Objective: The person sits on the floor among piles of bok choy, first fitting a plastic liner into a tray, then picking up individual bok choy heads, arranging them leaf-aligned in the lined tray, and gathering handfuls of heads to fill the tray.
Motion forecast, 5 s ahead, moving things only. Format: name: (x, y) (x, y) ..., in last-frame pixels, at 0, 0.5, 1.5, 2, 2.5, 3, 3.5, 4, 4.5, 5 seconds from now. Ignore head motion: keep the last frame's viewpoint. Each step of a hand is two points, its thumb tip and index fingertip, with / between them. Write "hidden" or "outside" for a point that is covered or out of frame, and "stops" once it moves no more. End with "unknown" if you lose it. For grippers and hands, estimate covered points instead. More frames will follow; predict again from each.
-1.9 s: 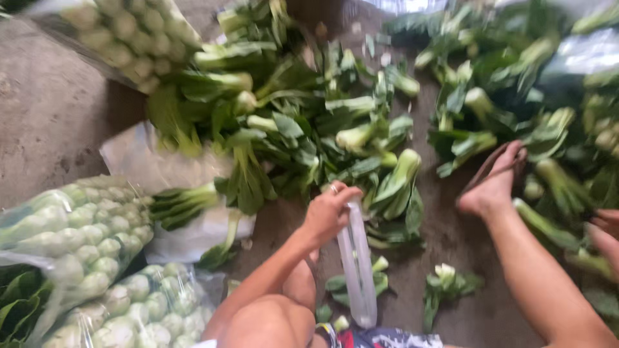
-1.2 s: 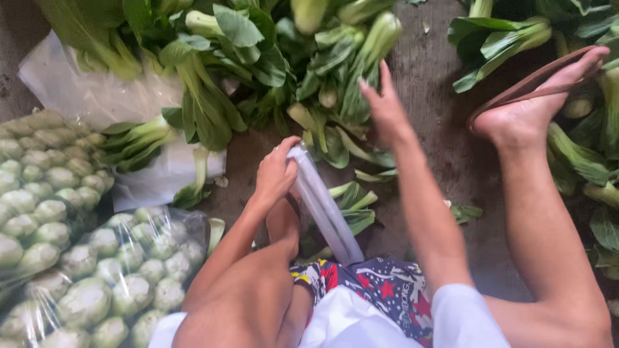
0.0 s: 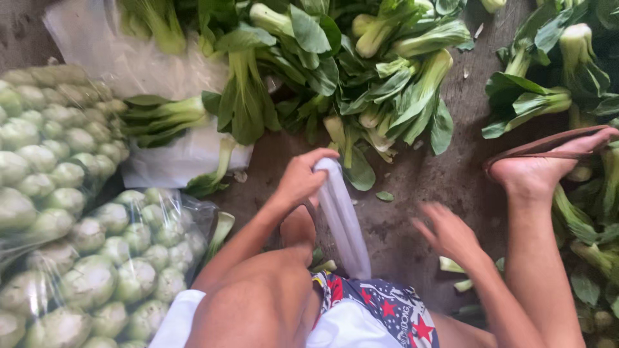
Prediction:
clear plastic bag with rolled rim: (341, 218) (336, 227) (367, 217) (364, 220) (373, 172) (372, 175) (373, 181) (387, 217) (393, 207) (393, 207)
long leafy bok choy head: (246, 95) (246, 95) (246, 95) (246, 95) (246, 95) (246, 95) (246, 95) (246, 95) (260, 95) (291, 157)
left hand: (323, 172)/(336, 155) (311, 184)/(323, 168) (356, 187)/(358, 181) (343, 189)/(342, 182) (332, 200)/(330, 195) (348, 219)/(352, 209) (347, 220)/(347, 214) (343, 244)/(327, 245) (278, 62)/(242, 44) (282, 126)/(295, 113)
right hand: (416, 224)/(421, 205) (341, 164)/(361, 135) (371, 178)/(370, 166) (392, 193)/(398, 178) (386, 229)/(388, 216) (376, 226)/(369, 213) (375, 223)/(370, 210) (392, 264)/(397, 272) (413, 153)/(420, 139) (433, 76)/(456, 66)

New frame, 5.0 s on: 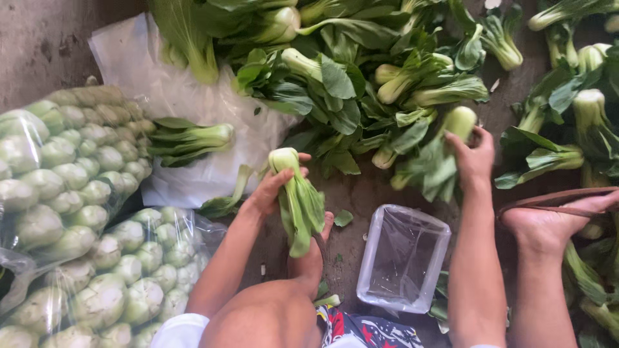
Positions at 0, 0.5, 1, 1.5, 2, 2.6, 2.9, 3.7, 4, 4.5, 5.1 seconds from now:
long leafy bok choy head: (298, 198) (316, 204) (190, 102) stops
large pale bok choy head: (445, 150) (393, 195) (204, 50) outside stops
small bok choy head: (404, 138) (404, 138) (404, 138) (366, 172) (324, 212) (309, 196) (295, 196) (319, 203) (364, 242) (383, 253) (387, 243)
small slender bok choy head: hidden hidden (393, 176) (394, 183) (395, 190) (326, 196) (312, 196) (336, 205) (381, 247) (394, 256) (396, 247)
dark-leaved bok choy head: hidden hidden hidden (393, 124) (393, 124) (393, 124) (429, 140) (417, 109) (425, 252) (410, 263) (412, 252)
plump bok choy head: (411, 79) (411, 79) (411, 79) (411, 79) (411, 79) (411, 79) (411, 79) (439, 123) (455, 267) (423, 271) (423, 253)
left hand: (292, 168)/(306, 155) (307, 181)/(327, 159) (137, 99)/(175, 85) (339, 196)/(333, 161) (346, 219)/(361, 202) (328, 194)/(322, 182) (311, 191)/(312, 169) (339, 196)/(337, 188) (383, 238)/(384, 231) (406, 240)/(396, 231) (390, 224)/(373, 213)
right hand: (445, 130)/(468, 122) (398, 186)/(406, 164) (434, 114)/(431, 121) (374, 198)/(378, 175) (388, 193)/(393, 186) (404, 139)/(420, 107) (445, 169)/(460, 147) (418, 120)/(429, 95) (437, 245)/(439, 225) (418, 244)/(417, 234) (431, 239)/(459, 221)

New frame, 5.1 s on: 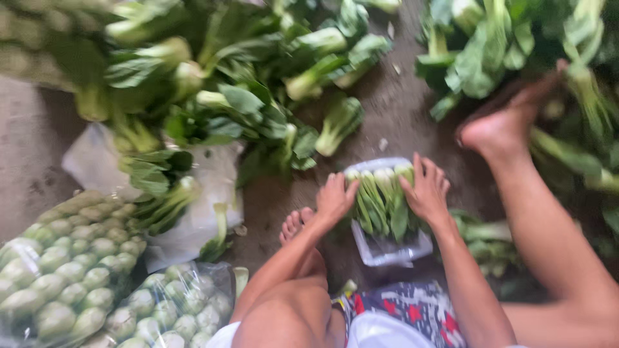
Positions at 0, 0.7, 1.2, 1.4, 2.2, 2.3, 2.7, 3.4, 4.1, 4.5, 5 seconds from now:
clear plastic bag with rolled rim: (389, 217) (386, 220) (389, 225) (394, 225) (403, 225) stops
small bok choy head: (360, 198) (355, 221) (355, 221) (355, 221) (355, 221) (355, 221) (355, 221) (355, 221) hidden hidden hidden
small slender bok choy head: (372, 198) (370, 215) (370, 215) (370, 215) (370, 215) (370, 215) (370, 215) (370, 215) hidden hidden hidden
dark-leaved bok choy head: (389, 196) (392, 209) (392, 209) (392, 209) (392, 209) (392, 209) (392, 209) (392, 209) hidden hidden hidden
plump bok choy head: (406, 193) (418, 204) (418, 204) (418, 204) (418, 204) (418, 204) (418, 204) (418, 204) hidden hidden hidden
pair of small bok choy heads: (334, 70) (334, 70) (334, 70) (334, 70) (310, 79) (309, 84) (292, 172) (294, 187) (340, 228) (330, 221) (340, 236)
pair of pale bok choy heads: hidden (312, 37) (312, 37) (312, 37) (312, 37) (312, 37) (312, 37) (312, 40) (365, 218) (365, 226) (370, 227)
left hand: (359, 181)/(343, 179) (360, 184)/(350, 178) (363, 193)/(359, 190) (362, 202)/(356, 195) (290, 160)/(292, 158) (294, 162)/(289, 151) (282, 165)/(286, 154) (298, 182)/(292, 170) (342, 231)/(351, 209) (355, 250)/(338, 193) (360, 271)/(344, 202)
right hand: (396, 176)/(414, 148) (400, 183)/(401, 171) (399, 196)/(403, 185) (402, 185)/(404, 175) (307, 100)/(289, 72) (299, 106)/(289, 80) (293, 155)/(287, 132) (327, 46)/(309, 21) (365, 248)/(354, 206) (339, 253)/(366, 198) (361, 254)/(373, 203)

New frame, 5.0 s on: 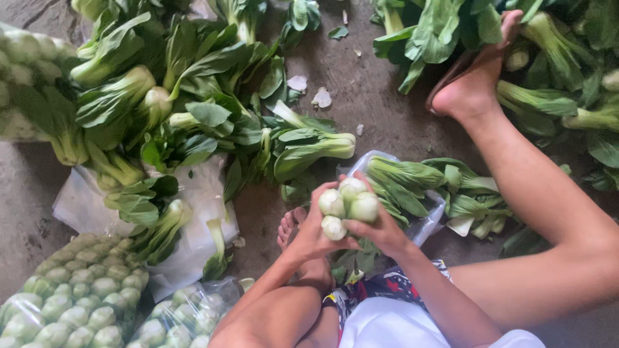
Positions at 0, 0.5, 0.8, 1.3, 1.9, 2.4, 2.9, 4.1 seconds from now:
clear plastic bag with rolled rim: (399, 203) (399, 203) (382, 206) (348, 196) (353, 202) (356, 195) (355, 189) (354, 190)
pair of small bok choy heads: (333, 217) (321, 223) (297, 214) (354, 215) (378, 197) (368, 173) (359, 167) (355, 176)
pair of pale bok choy heads: (360, 201) (344, 216) (314, 210) (372, 212) (394, 200) (383, 173) (373, 167) (368, 177)
left hand: (357, 245)/(330, 182) (344, 245)/(321, 202) (320, 227)/(302, 199) (355, 233)/(339, 186) (382, 211)/(378, 181) (394, 189)/(361, 147) (389, 174)/(360, 134) (390, 178)/(367, 148)
right hand: (353, 227)/(358, 177) (376, 218)/(351, 187) (343, 192)/(370, 162) (398, 188)/(406, 175) (406, 185)/(411, 185) (386, 167)/(387, 151) outside (472, 30)/(449, 8)

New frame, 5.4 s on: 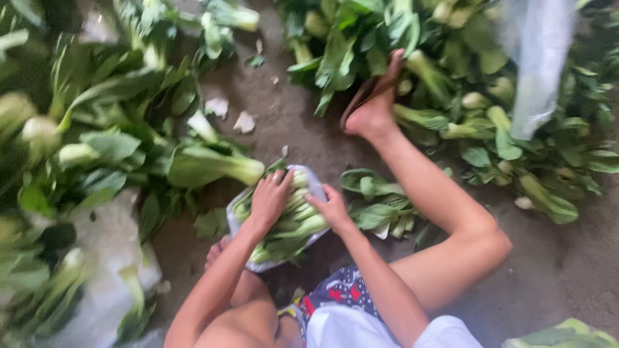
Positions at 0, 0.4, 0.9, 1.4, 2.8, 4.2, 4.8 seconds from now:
clear plastic bag with rolled rim: (279, 217) (285, 212) (299, 205) stops
pair of small bok choy heads: (288, 198) (291, 185) stops
thick-stemmed bok choy head: (218, 166) (218, 166) (221, 159) outside outside stops
bunch of leafy bok choy: hidden hidden hidden hidden (269, 148) (56, 140) outside
slim pale bok choy head: hidden hidden hidden hidden hidden (318, 106) (289, 144)
left hand: (294, 188)/(293, 167) (240, 201)/(230, 194) (232, 169)/(243, 147) (43, 208)/(10, 196) (252, 160)/(251, 154) outside/(12, 157) (231, 192)/(234, 174)
right hand: (402, 49)/(364, 35) (392, 49)/(363, 32) (384, 48)/(345, 30) (360, 75)/(360, 40) (291, 144)/(277, 139) (303, 129)/(303, 116) (293, 157)/(292, 128)

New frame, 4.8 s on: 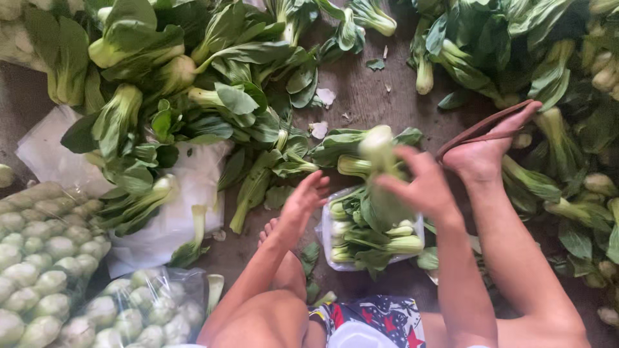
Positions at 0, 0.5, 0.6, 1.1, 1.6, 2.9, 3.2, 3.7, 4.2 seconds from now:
slim pale bok choy head: (385, 169) (302, 214) (306, 214) (311, 223) (213, 188) (262, 223) (266, 225) (279, 220) (244, 231)
broad-leaved bok choy head: (356, 168) (367, 171) (374, 178) (341, 215) (230, 194) hidden hidden hidden hidden
dark leafy bok choy head: (343, 145) (343, 145) (343, 145) (355, 141) (350, 134) hidden hidden hidden hidden
light green bok choy head: hidden (402, 113) (402, 113) (402, 113) (402, 113) (311, 194) (335, 165) (300, 195) (264, 203)
tiny bok choy piece: hidden hidden hidden hidden hidden hidden hidden (304, 178) (334, 153)
left hand: (313, 192)/(319, 175) (305, 202)/(303, 174) (317, 209)/(309, 175) (311, 206)/(319, 189) (192, 177)/(185, 153) (247, 200)/(249, 191) (266, 206)/(265, 191) (273, 199)/(289, 190) (229, 219)/(239, 191)
right hand: (385, 184)/(394, 154) (358, 187)/(366, 159) (360, 191)/(373, 161) (371, 161)/(371, 139) (387, 153)/(389, 139) (316, 211)/(316, 180) (350, 171)/(347, 173) (355, 196)/(349, 190) (343, 165)/(345, 150)

